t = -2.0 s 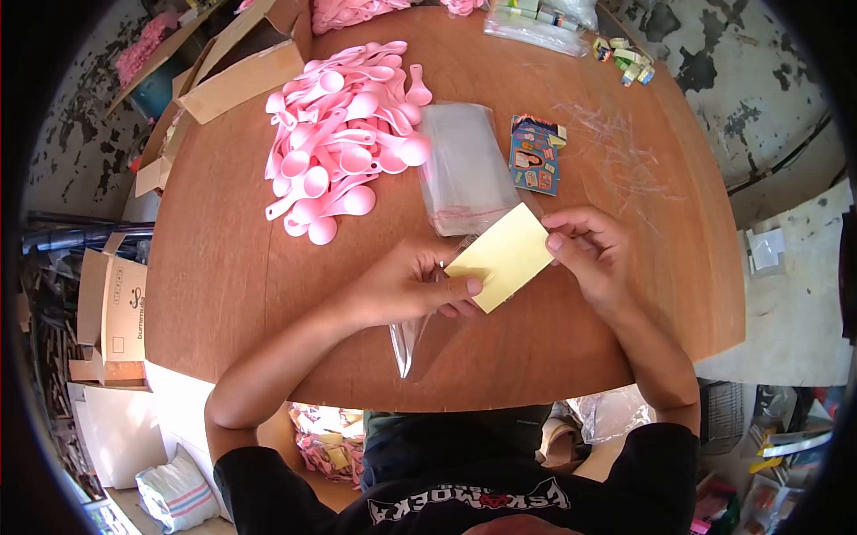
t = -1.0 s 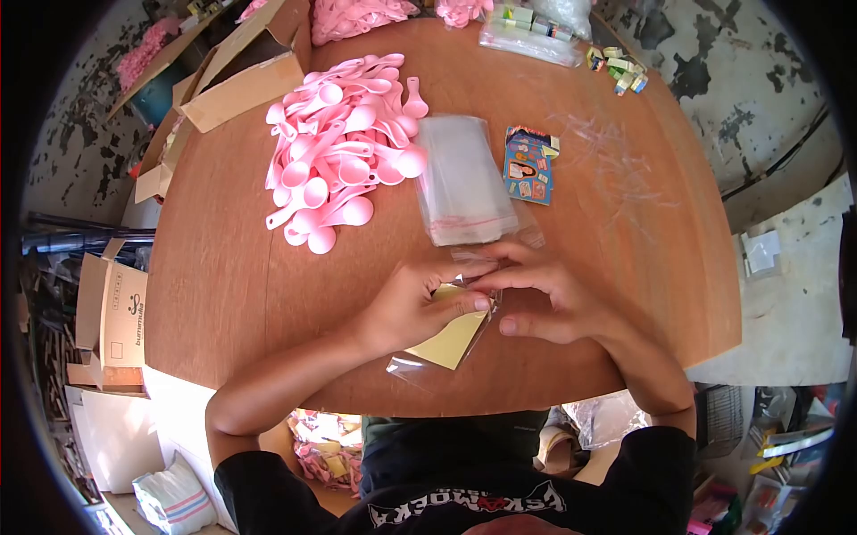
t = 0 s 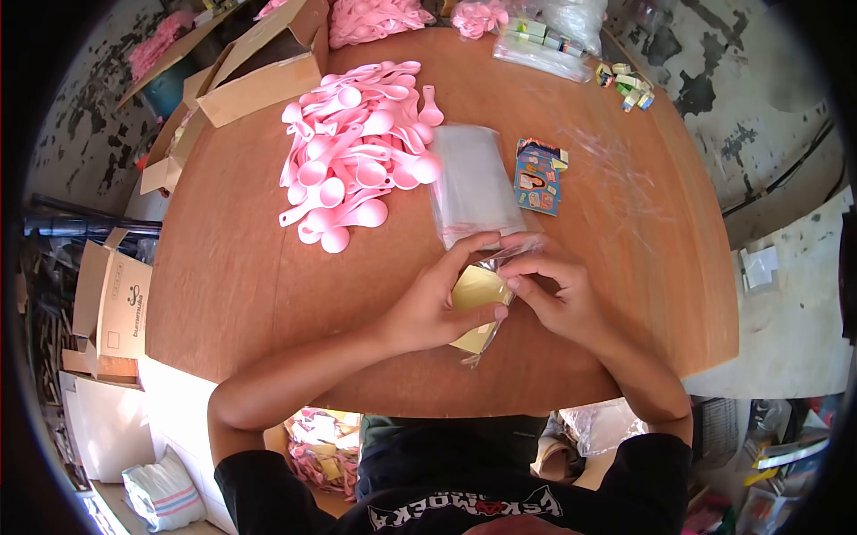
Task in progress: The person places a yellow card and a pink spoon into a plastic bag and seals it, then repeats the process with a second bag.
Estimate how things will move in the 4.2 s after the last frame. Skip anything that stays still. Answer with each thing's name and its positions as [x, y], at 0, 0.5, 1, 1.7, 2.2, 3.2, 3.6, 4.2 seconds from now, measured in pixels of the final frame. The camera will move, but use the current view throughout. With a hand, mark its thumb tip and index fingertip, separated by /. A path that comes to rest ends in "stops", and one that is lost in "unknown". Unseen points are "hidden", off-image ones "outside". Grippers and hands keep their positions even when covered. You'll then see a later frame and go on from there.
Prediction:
yellow card with printed blue side: [478, 302] [476, 313] [469, 320] [467, 321] [471, 318] [477, 317] [471, 328] [462, 351]
clear plastic bag: [487, 294] [482, 302] [476, 305] [476, 304] [482, 306] [486, 305] [479, 316] [476, 324]
pink plastic spoon: [430, 108] [430, 108] [423, 107] [446, 98] [526, 153] [556, 225] [535, 250] [513, 269]
left hand: [504, 309]/[498, 232] [496, 311]/[501, 249] [495, 316]/[497, 251] [494, 313]/[498, 253] [497, 314]/[501, 255] [502, 313]/[504, 252] [500, 303]/[505, 247] [500, 309]/[509, 255]
right hand: [509, 281]/[502, 273] [534, 245]/[531, 209] [421, 116]/[417, 95] [441, 99]/[444, 91] [519, 162]/[529, 118] [572, 225]/[600, 183] [553, 238]/[569, 200] [532, 258]/[546, 221]

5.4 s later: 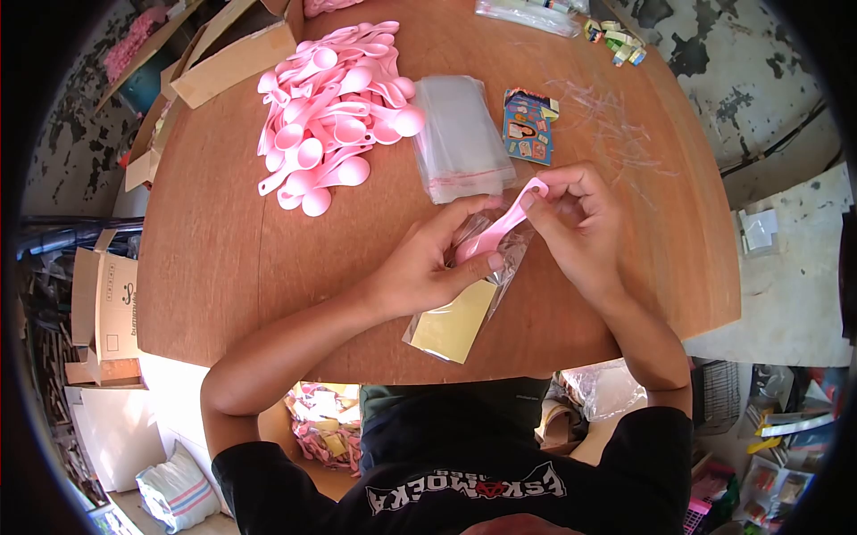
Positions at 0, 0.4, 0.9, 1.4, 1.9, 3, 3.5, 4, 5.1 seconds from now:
yellow card with printed blue side: [454, 318] [454, 332] [453, 334] [453, 335] [452, 336] [452, 341] stops
clear plastic bag: [469, 289] [462, 298] [461, 299] [464, 297] [463, 303] [464, 309] stops
pink plastic spoon: [501, 225] [480, 259] [480, 259] [481, 259] [481, 266] [479, 275] stops
left hand: [490, 260]/[495, 203] [492, 253]/[496, 209] [491, 252]/[501, 212] [490, 254]/[497, 206] [498, 259]/[505, 226] [497, 278]/[500, 247] [495, 279]/[498, 251] [496, 284]/[498, 261] [495, 287]/[499, 262]
right hand: [529, 195]/[539, 183] [496, 230]/[499, 224] [501, 223]/[501, 216] [513, 212]/[516, 202] [496, 232]/[499, 219] [492, 235]/[499, 223] [495, 233]/[500, 222] [503, 239]/[513, 236] [508, 241]/[512, 241]

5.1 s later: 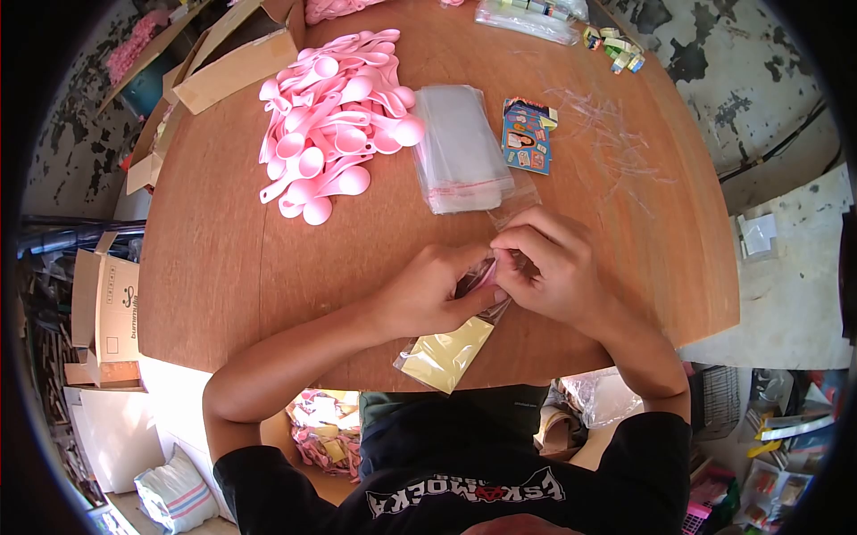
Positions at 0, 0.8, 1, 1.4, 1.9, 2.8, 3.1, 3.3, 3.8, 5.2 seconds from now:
yellow card with printed blue side: [447, 352] [442, 347] [441, 344] [446, 337] [442, 340] [437, 329] [445, 296] [470, 257] [492, 223] [483, 279]
clear plastic bag: [461, 322] [456, 319] [457, 316] [463, 307] [460, 308] [446, 293] [463, 260] [497, 226] [527, 207] [488, 247]
pink plastic spoon: [478, 289] [481, 287] [481, 288] [483, 271] [482, 274] [466, 253] [477, 231] [519, 199] [538, 214] [503, 231]
thin clear adhesive backing strip: hidden hidden [514, 241] [540, 226] hidden hidden hidden hidden hidden hidden
left hand: [493, 296]/[498, 271] [498, 296]/[512, 257] [497, 291]/[511, 252] [498, 279]/[514, 234] [494, 282]/[507, 245] [483, 255]/[466, 169] [465, 255]/[479, 180] [436, 229]/[492, 198] [432, 212]/[470, 183] [471, 227]/[474, 201]
right hand: [506, 251]/[510, 251] [513, 244]/[523, 240] [515, 237]/[526, 234] [568, 189]/[568, 183] [730, 104]/[725, 111] [478, 224]/[471, 219] [499, 188]/[490, 194] [550, 143]/[524, 139] [605, 144]/[583, 136] [516, 197]/[502, 196]

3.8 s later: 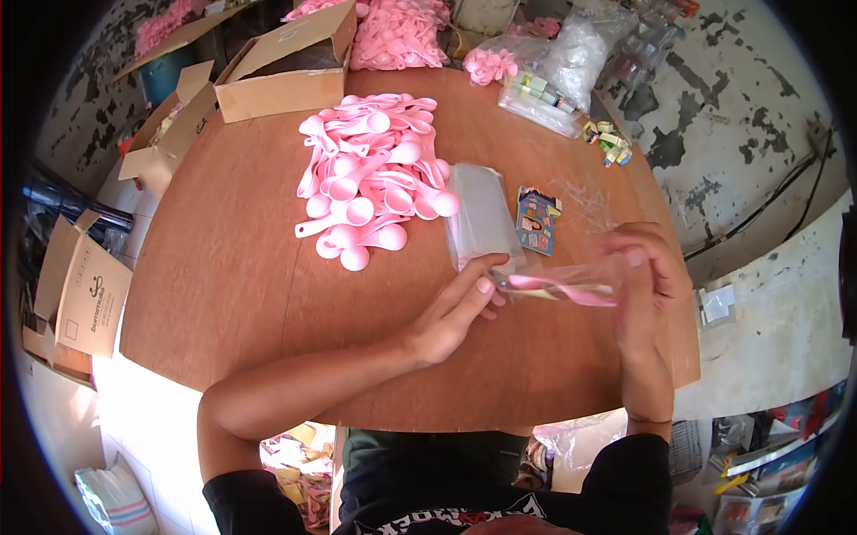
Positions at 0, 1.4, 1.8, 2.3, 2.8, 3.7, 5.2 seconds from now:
yellow card with printed blue side: [536, 292] [507, 335] [502, 348] [495, 341] [491, 340] [489, 340] [477, 376]
clear plastic bag: [562, 282] [513, 310] [503, 327] [497, 323] [494, 324] [492, 326] [489, 361]
pink plastic spoon: [569, 288] [525, 298] [513, 308] [510, 303] [507, 303] [506, 303] [515, 353]
left hand: [487, 278]/[501, 257] [505, 293]/[504, 272] [489, 282]/[493, 275] [484, 280]/[490, 272] [475, 281]/[490, 274] [478, 280]/[488, 276] [465, 335]/[475, 288]
right hand: [627, 248]/[612, 240] [538, 273]/[525, 271] [524, 287]/[511, 280] [528, 284]/[516, 278] [529, 286]/[519, 285] [521, 295]/[515, 283] [545, 282]/[538, 256]

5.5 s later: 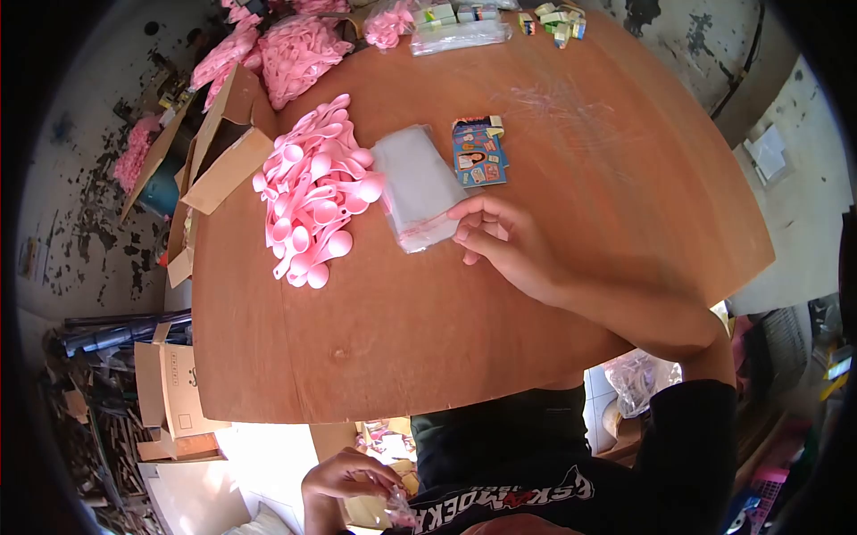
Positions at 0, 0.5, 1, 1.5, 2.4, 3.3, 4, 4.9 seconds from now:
left hand: [383, 494]/[397, 477] [395, 424]/[383, 418] [412, 414]/[406, 401] [416, 502]/[439, 475] [404, 277]/[412, 267] [404, 288]/[412, 278] [436, 322]/[438, 294] [267, 381]/[239, 361]
right hand: [461, 232]/[451, 221] [454, 241]/[448, 219] [449, 256]/[438, 228] [464, 222]/[457, 189] [483, 188]/[485, 185] [482, 184]/[478, 176] [494, 172]/[490, 153] [492, 168]/[486, 157]

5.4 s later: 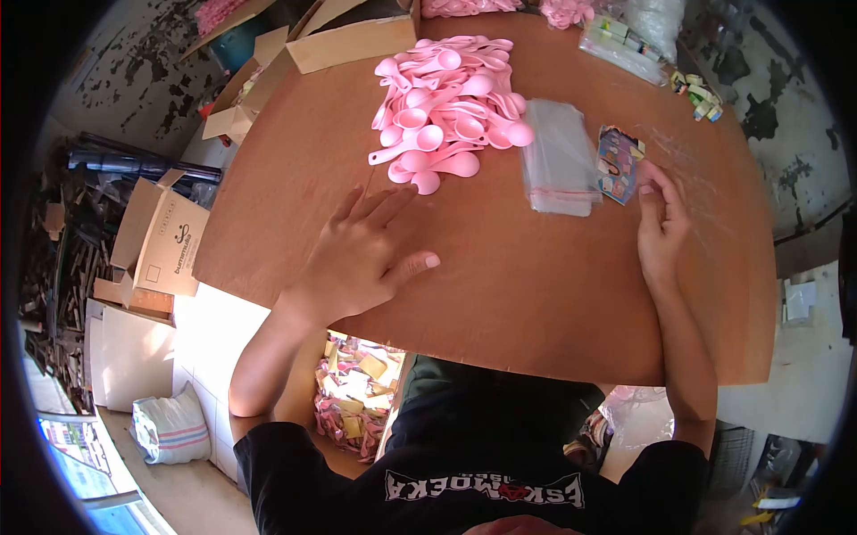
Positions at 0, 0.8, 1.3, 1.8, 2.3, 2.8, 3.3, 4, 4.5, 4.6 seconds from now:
clear plastic bag: hidden [563, 236] [544, 220] [546, 215] [540, 226] [542, 234] [531, 255] [569, 298] [477, 295] [481, 296]
yellow card with printed blue side: [619, 165] [619, 165] [618, 156] [604, 132] [601, 159] [592, 176] [562, 221] [511, 287] [472, 333] [474, 334]
left hand: [428, 260]/[423, 205] [564, 213]/[578, 201] [547, 194]/[560, 195] [550, 189]/[567, 197] [559, 203]/[571, 207] [561, 211]/[571, 216] [568, 226]/[576, 228] [573, 303]/[601, 236] [486, 310]/[481, 281] [488, 310]/[484, 280]
right hand: [647, 187]/[645, 164] [608, 232]/[634, 207] [624, 189]/[628, 175] [652, 128]/[650, 116] [636, 146]/[633, 134] [631, 152]/[628, 141] [596, 194]/[590, 182] [571, 308]/[553, 294] [510, 123]/[500, 110] [489, 95]/[477, 80]

